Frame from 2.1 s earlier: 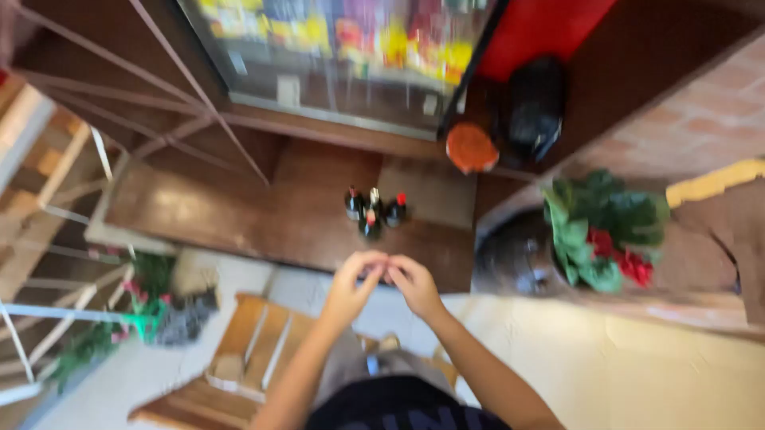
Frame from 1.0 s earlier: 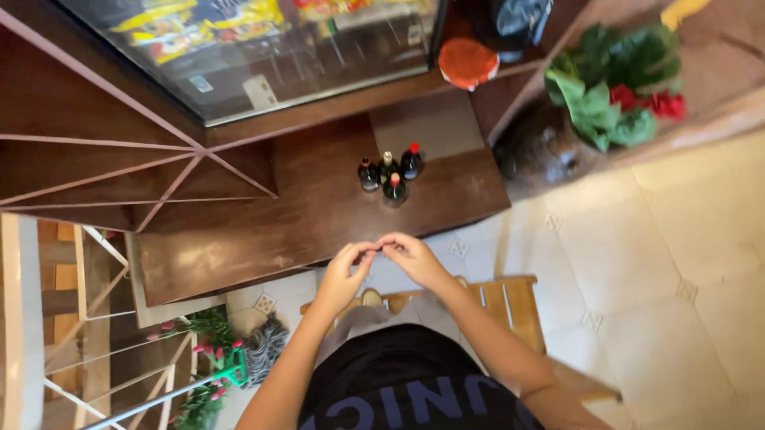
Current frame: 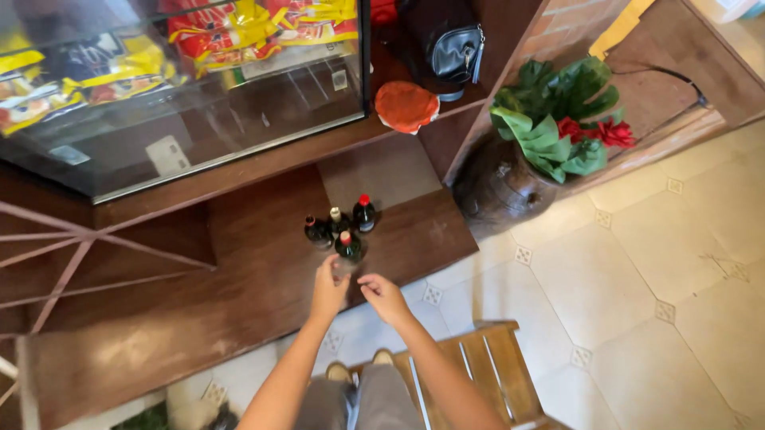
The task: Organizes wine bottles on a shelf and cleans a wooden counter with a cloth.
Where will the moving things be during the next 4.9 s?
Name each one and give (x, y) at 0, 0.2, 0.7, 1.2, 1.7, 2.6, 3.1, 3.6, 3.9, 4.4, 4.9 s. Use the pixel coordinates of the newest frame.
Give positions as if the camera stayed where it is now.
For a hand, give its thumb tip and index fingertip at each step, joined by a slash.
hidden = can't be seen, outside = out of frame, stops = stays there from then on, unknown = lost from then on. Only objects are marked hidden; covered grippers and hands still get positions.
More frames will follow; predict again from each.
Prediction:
green Gran Marinero wine bottle with red neck: (348, 247) (348, 247) (360, 245) (355, 300) (308, 386) outside hidden hidden hidden hidden hidden
left hand: (349, 276)/(337, 255) (356, 257)/(336, 232) (363, 241)/(351, 229) (357, 297)/(342, 280) (319, 366)/(285, 331) outside outside unknown
right hand: (363, 288)/(360, 281) (367, 271)/(369, 260) (358, 270)/(371, 245) (355, 324)/(368, 276) (320, 402)/(325, 317) outside outside unknown

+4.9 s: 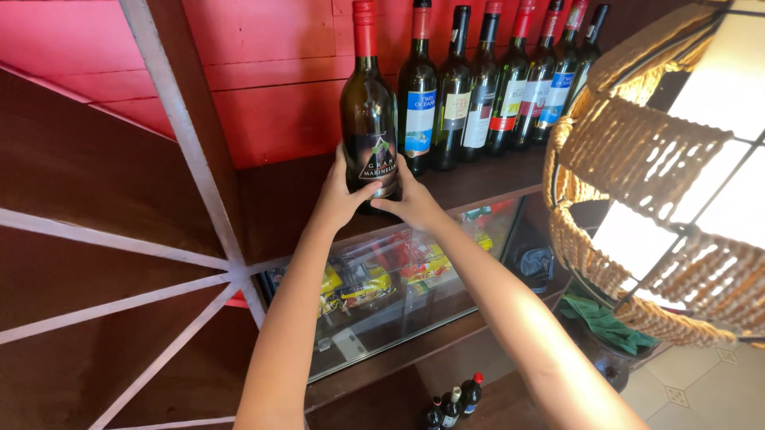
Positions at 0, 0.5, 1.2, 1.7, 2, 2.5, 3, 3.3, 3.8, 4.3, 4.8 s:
green Gran Marinero wine bottle with red neck: (368, 117) (370, 98) (369, 88) (372, 132) (372, 132) hidden hidden hidden hidden hidden hidden
left hand: (380, 184)/(346, 135) (379, 167)/(341, 121) (379, 151)/(339, 110) (376, 145)/(318, 118) (382, 205)/(366, 180) (403, 394)/(400, 379) outside/(455, 426) outside outside outside/(551, 425) outside/(473, 428)
right hand: (372, 204)/(399, 150) (370, 183)/(393, 149) (381, 176)/(389, 159) (385, 175)/(391, 164) (391, 170)/(389, 172) (443, 371)/(438, 375) (471, 414)/(464, 417) outside outside (558, 427)/(556, 424) (503, 428)/(500, 422)

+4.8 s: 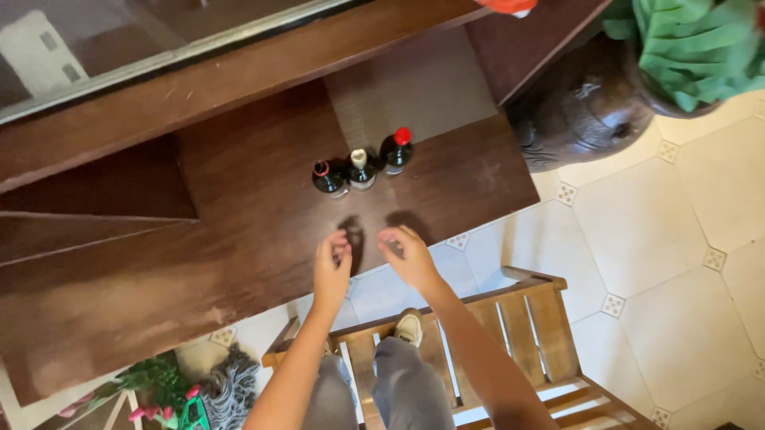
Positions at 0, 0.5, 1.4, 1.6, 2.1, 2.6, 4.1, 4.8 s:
Merlot wine bottle with dark blue label: (329, 178) (342, 164) (331, 271) (319, 307) (229, 420) (187, 418) hidden hidden
left hand: (349, 248)/(343, 233) (352, 167)/(331, 144) (316, 295)/(293, 272) (288, 394)/(251, 360) outside unknown
right hand: (381, 246)/(380, 236) (364, 238)/(362, 226) (313, 312)/(339, 246) (293, 364)/(325, 295) outside outside unknown

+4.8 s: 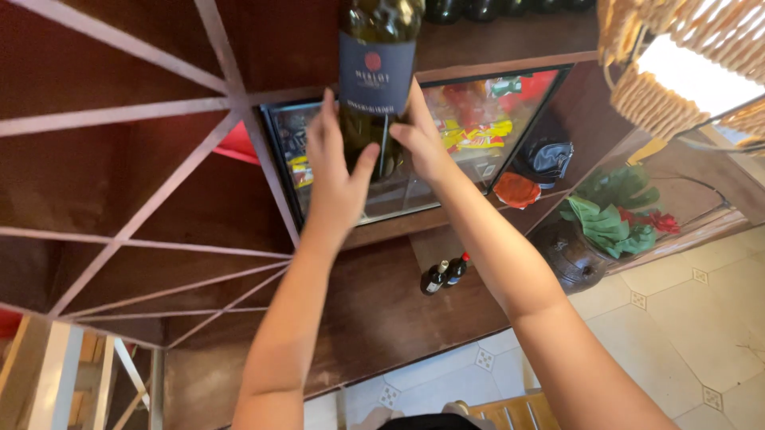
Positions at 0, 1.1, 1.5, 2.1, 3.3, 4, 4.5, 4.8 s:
Merlot wine bottle with dark blue label: (378, 72) outside outside outside hidden hidden hidden hidden
left hand: (376, 144)/(325, 93) (378, 12)/outside (362, 1)/outside (355, 7)/outside (520, 304)/(518, 280) (564, 325)/(561, 307) (468, 298)/(456, 282) (463, 285)/(448, 265)
right hand: (395, 132)/(394, 62) outside outside (411, 191)/(404, 173) (528, 340)/(519, 331) (568, 326)/(560, 320) (512, 335)/(507, 331) (501, 333)/(496, 329)

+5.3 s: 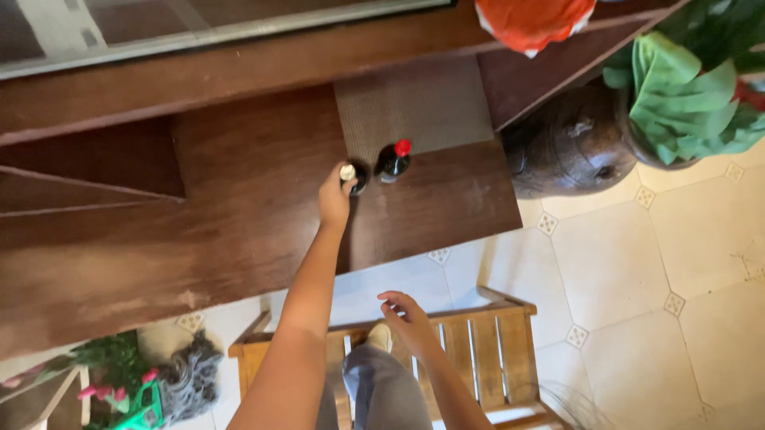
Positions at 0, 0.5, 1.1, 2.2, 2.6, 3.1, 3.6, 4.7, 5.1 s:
Tavernello wine bottle with cream cap and label: (354, 178) (340, 197) (337, 309) outside hidden hidden hidden hidden hidden
left hand: (355, 179)/(344, 162) (341, 205)/(333, 190) (322, 364)/(313, 327) unknown
right hand: (383, 307)/(379, 298) (358, 260)/(367, 237) (333, 343)/(358, 284) unknown

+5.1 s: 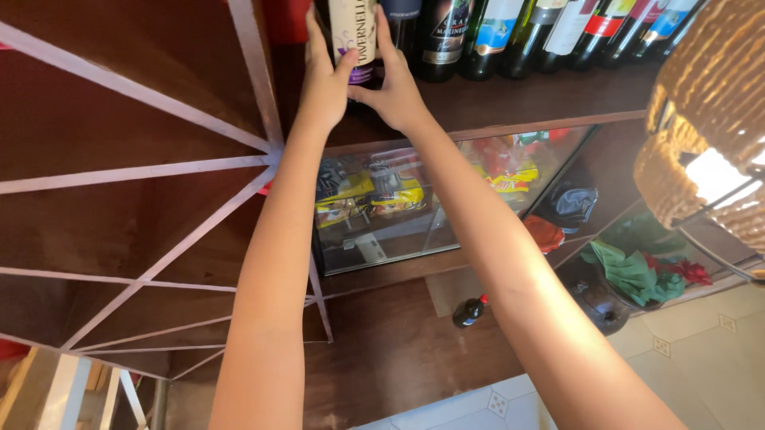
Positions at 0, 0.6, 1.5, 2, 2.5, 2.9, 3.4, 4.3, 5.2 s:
Tavernello wine bottle with cream cap and label: (351, 36) (342, 33) (335, 54) (353, 64) hidden hidden hidden hidden hidden
left hand: (355, 53)/(310, 3) (346, 49)/outside (321, 53)/(282, 23) (423, 296)/(420, 268) (469, 353)/(472, 330) (562, 389)/(565, 364) (630, 406)/(628, 376) (519, 327)/(510, 311) (499, 299)/(490, 293)
right hand: (344, 94)/(382, 4) (367, 101)/(393, 42) (455, 284)/(450, 266) (459, 306)/(451, 294) (467, 331)/(455, 320) (542, 360)/(530, 346) (604, 384)/(594, 370) (563, 337)/(560, 330) (528, 341)/(529, 333)

